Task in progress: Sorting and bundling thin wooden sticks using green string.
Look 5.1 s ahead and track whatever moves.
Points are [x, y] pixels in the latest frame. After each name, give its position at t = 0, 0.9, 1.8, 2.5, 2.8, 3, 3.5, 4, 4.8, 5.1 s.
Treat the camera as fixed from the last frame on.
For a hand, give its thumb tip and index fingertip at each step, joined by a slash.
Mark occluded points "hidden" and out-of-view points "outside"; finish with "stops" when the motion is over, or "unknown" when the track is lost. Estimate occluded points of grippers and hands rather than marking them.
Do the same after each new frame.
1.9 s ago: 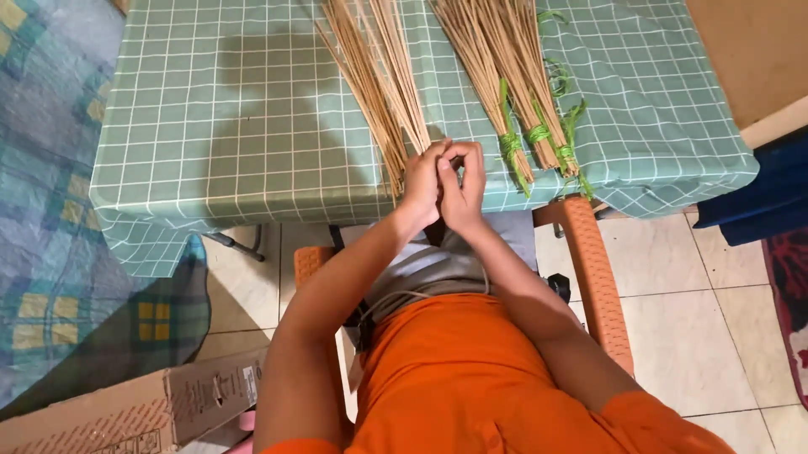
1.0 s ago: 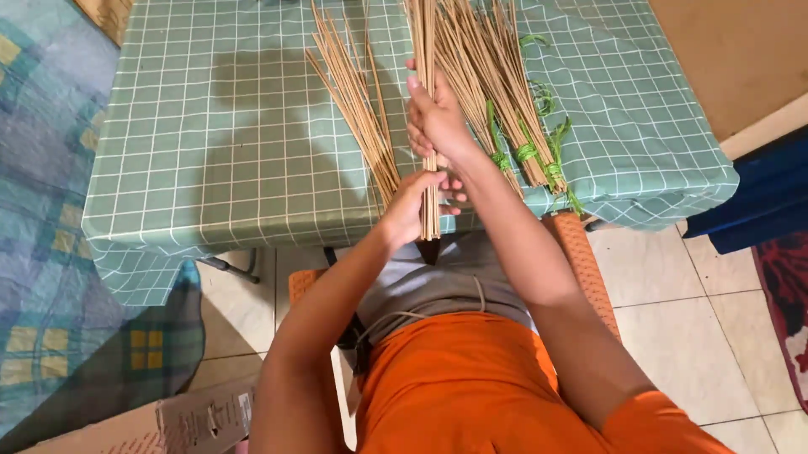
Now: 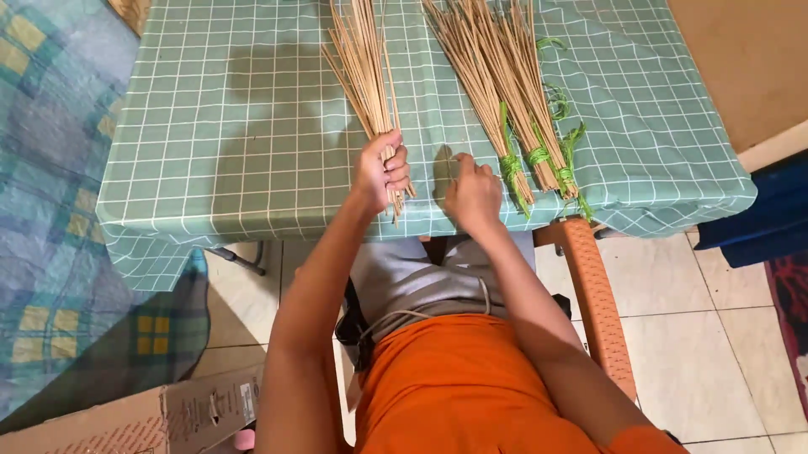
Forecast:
untied bundle of thin wooden sticks: [375, 86] [391, 91] [347, 106] [355, 107] [362, 106] [379, 106] [380, 104] [350, 111] [326, 112] [324, 110]
single thin wooden stick: hidden hidden hidden [418, 100] [501, 95] hidden hidden hidden hidden hidden
single thin wooden stick: hidden hidden hidden [393, 129] [393, 129] [393, 129] [393, 129] [393, 129] [393, 129] [382, 116]
left hand: [400, 130]/[395, 146] [408, 129]/[415, 153] [338, 121]/[380, 149] [340, 118]/[377, 146] [352, 123]/[387, 151] [369, 125]/[405, 154] [419, 145]/[416, 160] [406, 133]/[391, 167] [399, 136]/[383, 167] [391, 135]/[377, 167]
right hand: [454, 188]/[459, 161] [414, 193]/[419, 177] [415, 174]/[416, 168] [462, 152]/[460, 148] [509, 146]/[501, 143] [493, 164]/[481, 165] [424, 204]/[418, 207] [424, 201]/[435, 209] [449, 171]/[457, 165] [456, 171]/[460, 171]

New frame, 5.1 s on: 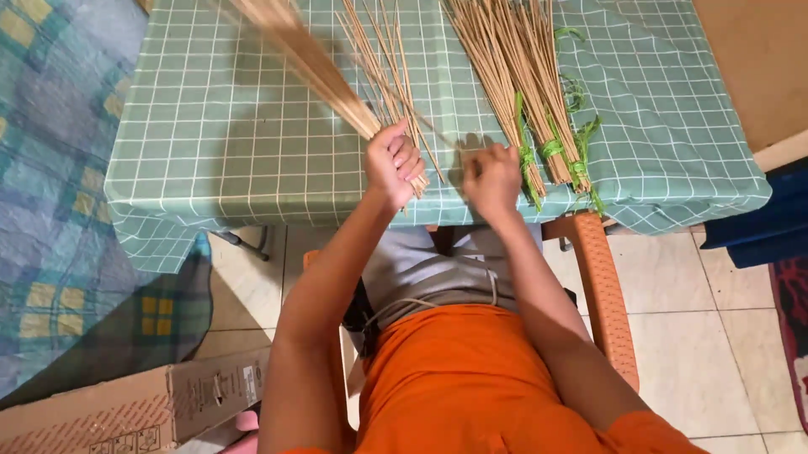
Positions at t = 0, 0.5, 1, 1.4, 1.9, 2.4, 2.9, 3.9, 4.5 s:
untied bundle of thin wooden sticks: [338, 93] [375, 90] [394, 93] [383, 94] [368, 97] [375, 96] [381, 102] [346, 86] [350, 92]
single thin wooden stick: hidden hidden hidden hidden [405, 104] [399, 104] [434, 79] hidden hidden
left hand: [404, 121]/[389, 154] [417, 115]/[414, 148] [432, 117]/[425, 149] [409, 107]/[408, 138] [399, 108]/[394, 134] [403, 108]/[399, 136] [413, 105]/[401, 134] [376, 95]/[377, 130] [383, 100]/[376, 133]
right hand: [467, 161]/[471, 161] [436, 191]/[434, 196] [417, 200]/[432, 203] [417, 201]/[435, 200] [448, 159]/[455, 160] [445, 154]/[454, 147] [466, 140]/[457, 140] [409, 192]/[416, 179] [428, 177]/[429, 175]

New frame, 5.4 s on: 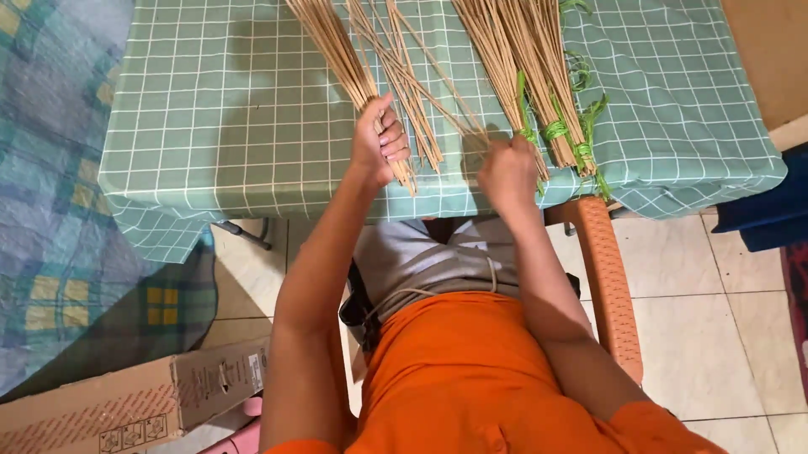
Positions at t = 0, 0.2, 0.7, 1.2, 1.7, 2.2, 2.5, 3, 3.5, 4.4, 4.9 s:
untied bundle of thin wooden sticks: [357, 83] [358, 83] [361, 87] [366, 92] [379, 97] [373, 96] [380, 94] [399, 77] [451, 63] [394, 74] [383, 80]
single thin wooden stick: [437, 69] [472, 70] [578, 57] [572, 64] [471, 87] hidden hidden hidden hidden hidden hidden
single thin wooden stick: [422, 88] [430, 92] [465, 83] [452, 104] [452, 104] [452, 104] [452, 104] [452, 104] [452, 104] [452, 104] [518, 47]
left hand: [389, 94]/[383, 125] [391, 93]/[385, 123] [394, 94]/[387, 123] [395, 98]/[384, 127] [408, 97]/[408, 125] [398, 93]/[402, 132] [427, 113]/[427, 146] [450, 124]/[449, 147] [470, 165]/[469, 173] [408, 107]/[410, 122] [377, 87]/[409, 118]
right hand: [495, 163]/[494, 153] [501, 148]/[499, 149] [563, 118]/[560, 115] [562, 118]/[560, 112] [477, 152]/[471, 146] [423, 177]/[433, 183] [448, 171]/[443, 154] [433, 151]/[448, 135] [424, 80]/[456, 55] [475, 136]/[487, 122] [503, 126]/[509, 104]

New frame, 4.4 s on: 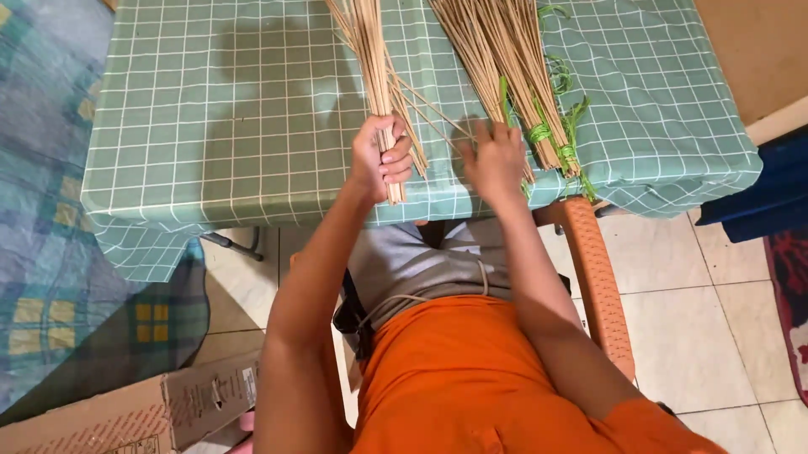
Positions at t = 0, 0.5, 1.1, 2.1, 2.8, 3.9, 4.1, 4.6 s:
untied bundle of thin wooden sticks: [377, 86] [366, 92] [361, 94] [363, 94] [363, 85] [334, 87] [333, 87] [344, 88]
pile of loose thin wooden sticks: [401, 103] [401, 103] [401, 103] [401, 103] [401, 103] [376, 70] [386, 72] [400, 80]
single thin wooden stick: [423, 100] [492, 63] hidden hidden hidden hidden hidden hidden
left hand: [393, 117]/[396, 133] [361, 99]/[394, 129] [385, 101]/[389, 121] [386, 103]/[391, 135] [395, 109]/[393, 135] [307, 103]/[365, 123] [308, 103]/[364, 124] [323, 103]/[371, 127]
right hand: [461, 144]/[472, 129] [488, 133]/[492, 112] [397, 204]/[406, 183] [433, 172]/[438, 172] [461, 150]/[459, 148] [422, 144]/[432, 143] [445, 148]/[453, 132] [466, 139]/[471, 146]

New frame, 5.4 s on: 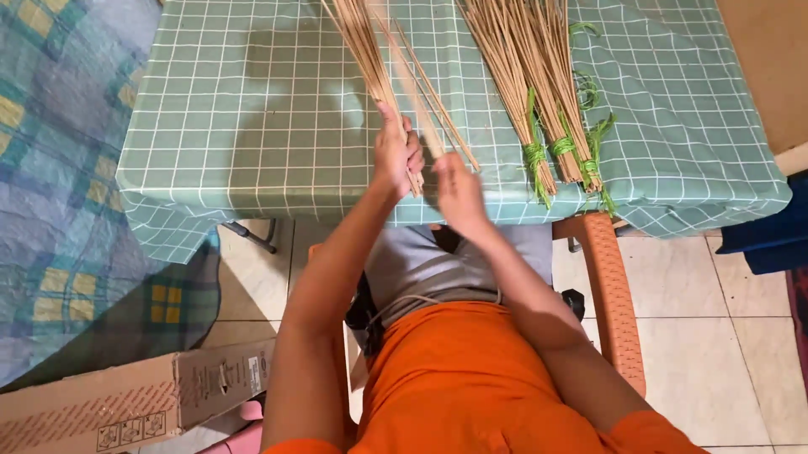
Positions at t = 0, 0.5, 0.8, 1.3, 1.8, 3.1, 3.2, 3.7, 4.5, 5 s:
untied bundle of thin wooden sticks: [379, 86] [381, 88] [365, 95] [350, 94] [370, 88] [360, 92] [360, 92] [355, 93] [385, 94] [367, 99]
pile of loose thin wooden sticks: [438, 101] [438, 101] [438, 101] [438, 101] [438, 101] [430, 86] [428, 91] [435, 97] hidden hidden
left hand: [378, 105]/[407, 132] [414, 105]/[411, 133] [413, 112]/[405, 142] [418, 117]/[414, 140] [419, 114]/[411, 147] [408, 114]/[399, 142] [407, 113]/[399, 142] [403, 113]/[395, 142] [426, 111]/[415, 135] [396, 97]/[395, 117]
right hand: [444, 164]/[436, 171] [420, 174]/[426, 187] [479, 188]/[451, 172] [482, 192]/[452, 173] [466, 152]/[471, 144] [501, 148]/[501, 142] [496, 143]/[496, 146] [481, 153]/[488, 166] [420, 180]/[418, 196] [424, 239]/[433, 219]

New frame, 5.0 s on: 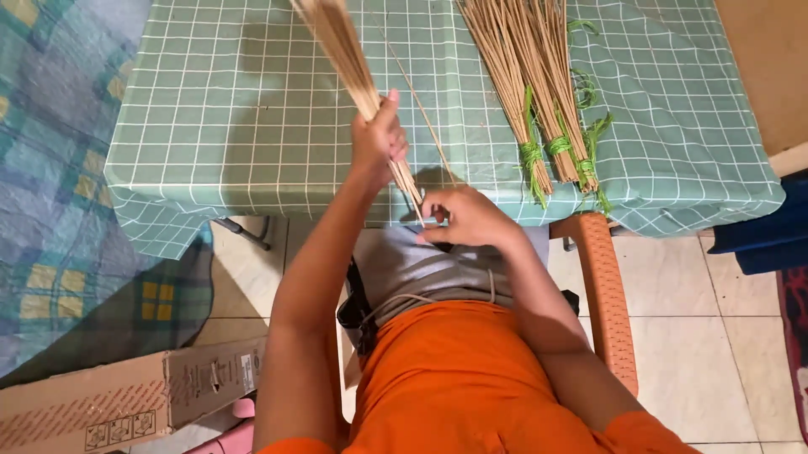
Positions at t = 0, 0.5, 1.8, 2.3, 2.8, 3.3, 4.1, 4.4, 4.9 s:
untied bundle of thin wooden sticks: [364, 91] [363, 90] [362, 86] [353, 87] [363, 83] [365, 85] [369, 84] [368, 84] [399, 88]
left hand: [393, 89]/[391, 111] [401, 96]/[392, 112] [409, 99]/[398, 120] [387, 89]/[382, 118] [407, 100]/[398, 130] [411, 103]/[398, 132] [420, 106]/[400, 137] [421, 108]/[403, 137] [442, 125]/[430, 147]
right hand: [419, 235]/[429, 215] [417, 199]/[436, 191] [431, 169]/[428, 167] [413, 206]/[420, 188] [425, 197]/[437, 181] [420, 201]/[422, 173] [427, 196]/[428, 169] [427, 201]/[429, 166] [440, 172]/[446, 155]

